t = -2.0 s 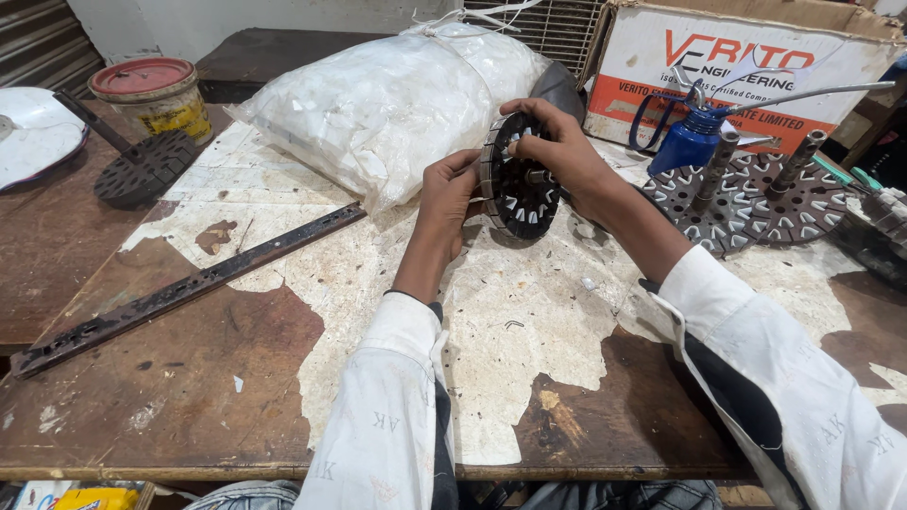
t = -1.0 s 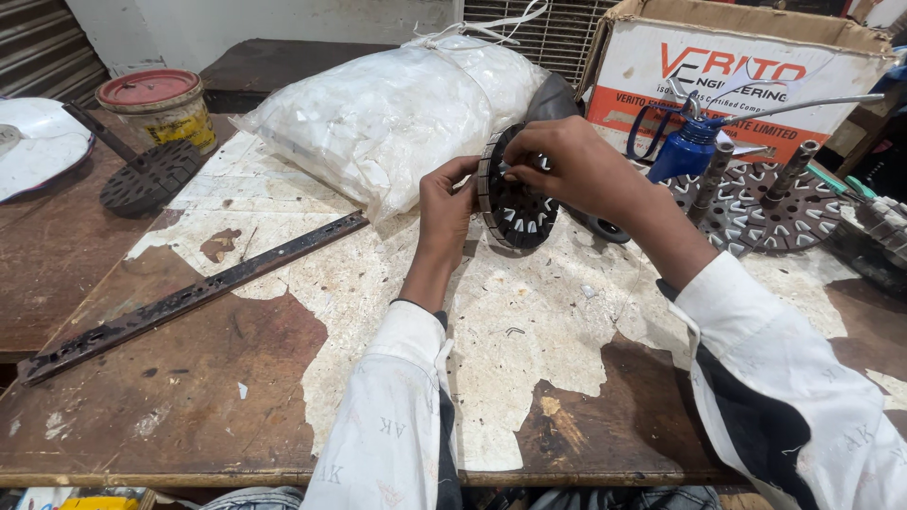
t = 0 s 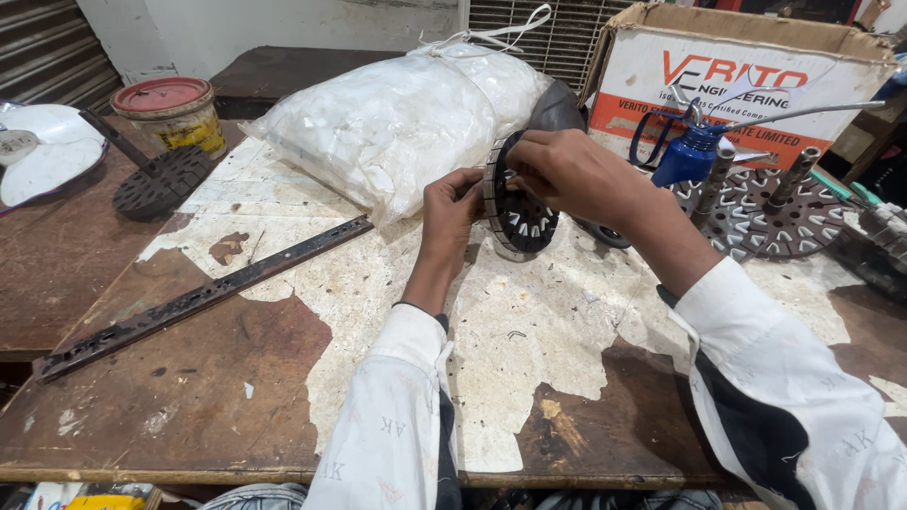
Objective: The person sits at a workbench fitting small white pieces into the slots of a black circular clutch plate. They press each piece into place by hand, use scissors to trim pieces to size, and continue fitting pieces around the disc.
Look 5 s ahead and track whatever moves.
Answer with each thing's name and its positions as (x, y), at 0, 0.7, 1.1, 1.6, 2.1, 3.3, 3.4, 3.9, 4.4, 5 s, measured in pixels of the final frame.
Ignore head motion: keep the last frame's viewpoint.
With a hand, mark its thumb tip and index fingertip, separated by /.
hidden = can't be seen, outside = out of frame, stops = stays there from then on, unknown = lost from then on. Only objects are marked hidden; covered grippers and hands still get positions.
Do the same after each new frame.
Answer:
large black-handled scissors: (595, 228) (595, 228) (595, 228) (595, 228) (595, 228) (595, 228) (595, 228) (596, 201) (594, 174) (525, 104)
small white insert piece: hidden hidden (513, 150) (510, 135) (512, 138) (505, 134) (499, 134) (488, 134) (478, 134) (456, 132)
left hand: (490, 179)/(497, 175) (489, 164)/(502, 171) (500, 149)/(504, 147) (506, 140)/(509, 133) (509, 141)/(506, 137) (498, 131)/(498, 139) (499, 134)/(498, 141) (489, 134)/(488, 141) (482, 135)/(482, 141) (455, 130)/(459, 136)
right hand: (516, 186)/(515, 164) (523, 170)/(538, 162) (525, 156)/(528, 145) (519, 141)/(522, 138) (512, 146)/(518, 146) (521, 137)/(510, 130) (546, 138)/(532, 129) (622, 237)/(623, 201) (608, 181)/(605, 184) (533, 143)/(511, 113)

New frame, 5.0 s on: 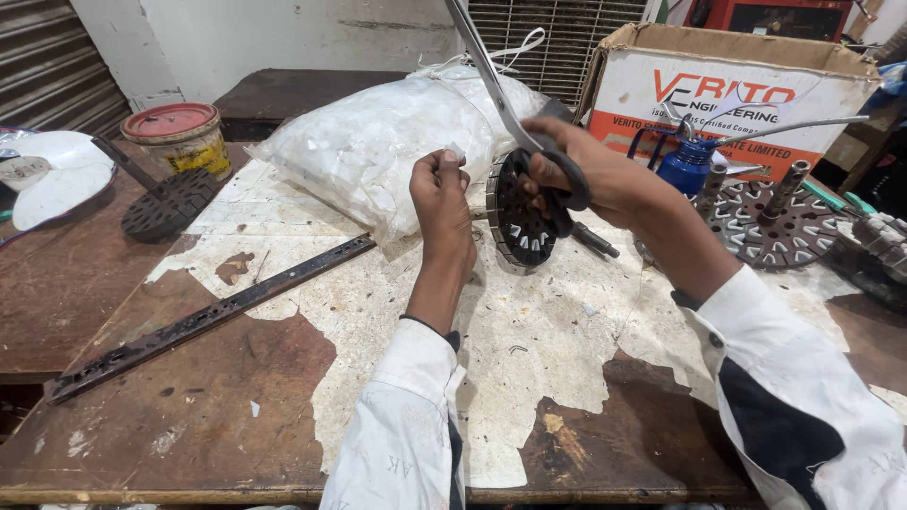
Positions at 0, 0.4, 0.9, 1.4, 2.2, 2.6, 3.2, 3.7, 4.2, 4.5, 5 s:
large black-handled scissors: (519, 135) (501, 155) (502, 170) (510, 178) stops
right hand: (530, 162)/(508, 133) (514, 201)/(506, 160) (544, 215)/(529, 191) (558, 228)/(538, 192) (560, 228)/(538, 203) (560, 231)/(540, 199) (555, 234)/(531, 206) (560, 237)/(532, 205) (566, 241)/(531, 202) (565, 242)/(530, 204) (559, 233)/(533, 205)

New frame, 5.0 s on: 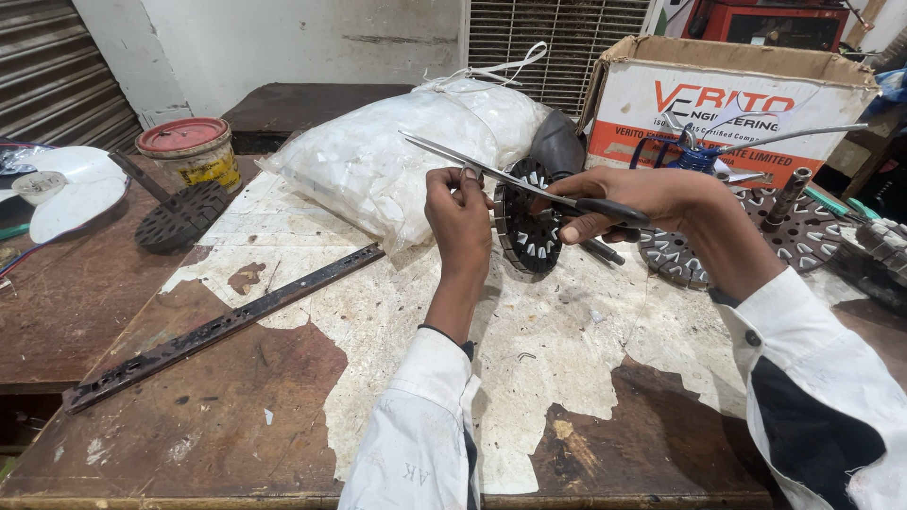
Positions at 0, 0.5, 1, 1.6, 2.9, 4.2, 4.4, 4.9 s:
large black-handled scissors: (522, 186) (526, 186) (523, 186) (518, 186) (542, 165) (582, 248) stops
small white insert piece: (472, 170) (474, 169) (473, 169) (465, 170) (471, 169) (511, 165) (528, 182) hidden
left hand: (472, 169)/(469, 180) (473, 169)/(471, 177) (471, 168)/(468, 177) (464, 170)/(464, 177) (467, 164)/(465, 173) (512, 171)/(512, 173) (510, 174)/(502, 172) (496, 178)/(503, 203)
right hand: (564, 241)/(538, 214) (571, 242)/(540, 212) (560, 243)/(535, 216) (555, 250)/(535, 214) (563, 217)/(553, 188) (525, 173)/(519, 164) (544, 186)/(536, 175) (529, 206)/(521, 190)

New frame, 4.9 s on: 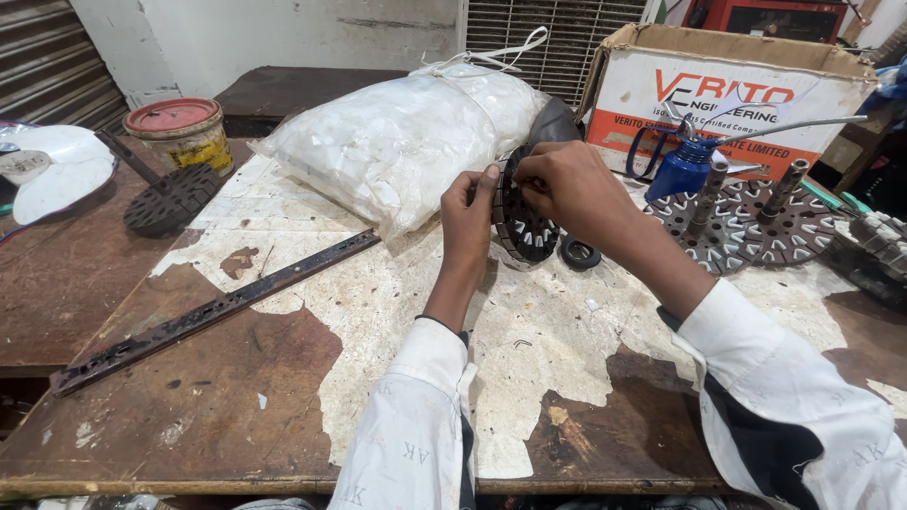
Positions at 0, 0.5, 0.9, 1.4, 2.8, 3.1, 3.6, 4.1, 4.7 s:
left hand: (494, 166)/(501, 191) (497, 167)/(505, 179) (535, 179)/(503, 184) (524, 179)/(502, 195) (489, 185)/(497, 178) (492, 187)/(500, 182) (490, 188)/(501, 186) (491, 185)/(501, 182) (498, 182)/(509, 181)
right hand: (527, 194)/(520, 178) (518, 186)/(518, 154) (528, 196)/(518, 121) (518, 212)/(509, 142) (517, 185)/(509, 143) (517, 183)/(509, 147) (516, 180)/(503, 146) (517, 187)/(507, 147) (521, 185)/(515, 148)

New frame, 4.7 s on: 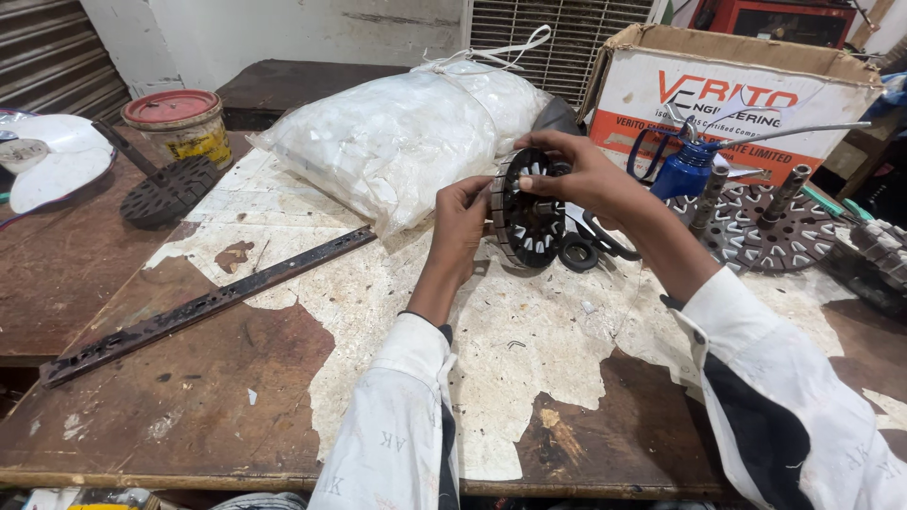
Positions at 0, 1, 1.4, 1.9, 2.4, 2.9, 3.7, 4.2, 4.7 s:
left hand: (497, 181)/(509, 181) (497, 191)/(505, 192) (494, 186)/(499, 184) (498, 190)/(508, 189) (484, 178)/(503, 181) (495, 174)/(510, 198) (497, 176)/(508, 181) (501, 179)/(501, 188) (477, 178)/(497, 185)

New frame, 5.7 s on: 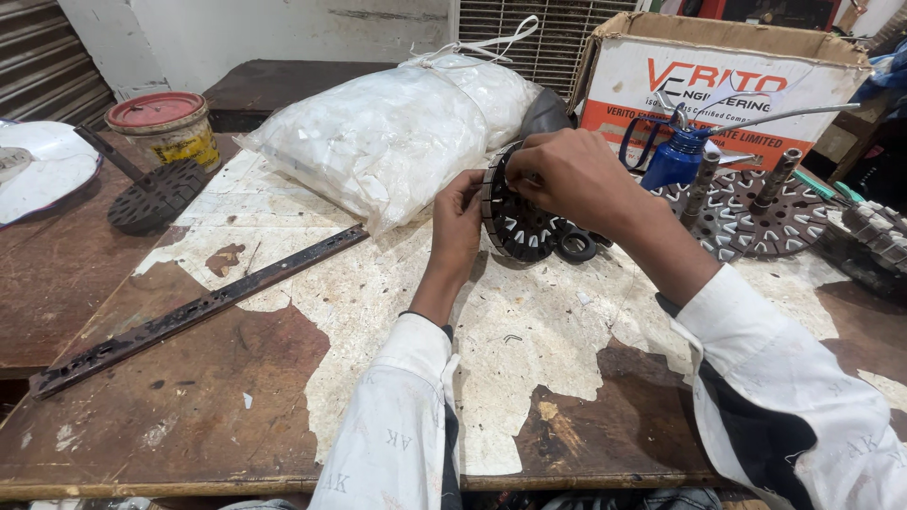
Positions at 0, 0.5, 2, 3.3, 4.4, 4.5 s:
left hand: (492, 183)/(503, 176) (492, 183)/(503, 177) (428, 164)/(451, 172) (349, 161)/(375, 169) (451, 154)/(465, 175) (448, 153)/(462, 177)
right hand: (518, 187)/(513, 174) (517, 193)/(513, 177) (534, 157)/(537, 138) (463, 248)/(465, 245) (475, 178)/(467, 174) (476, 176)/(468, 171)

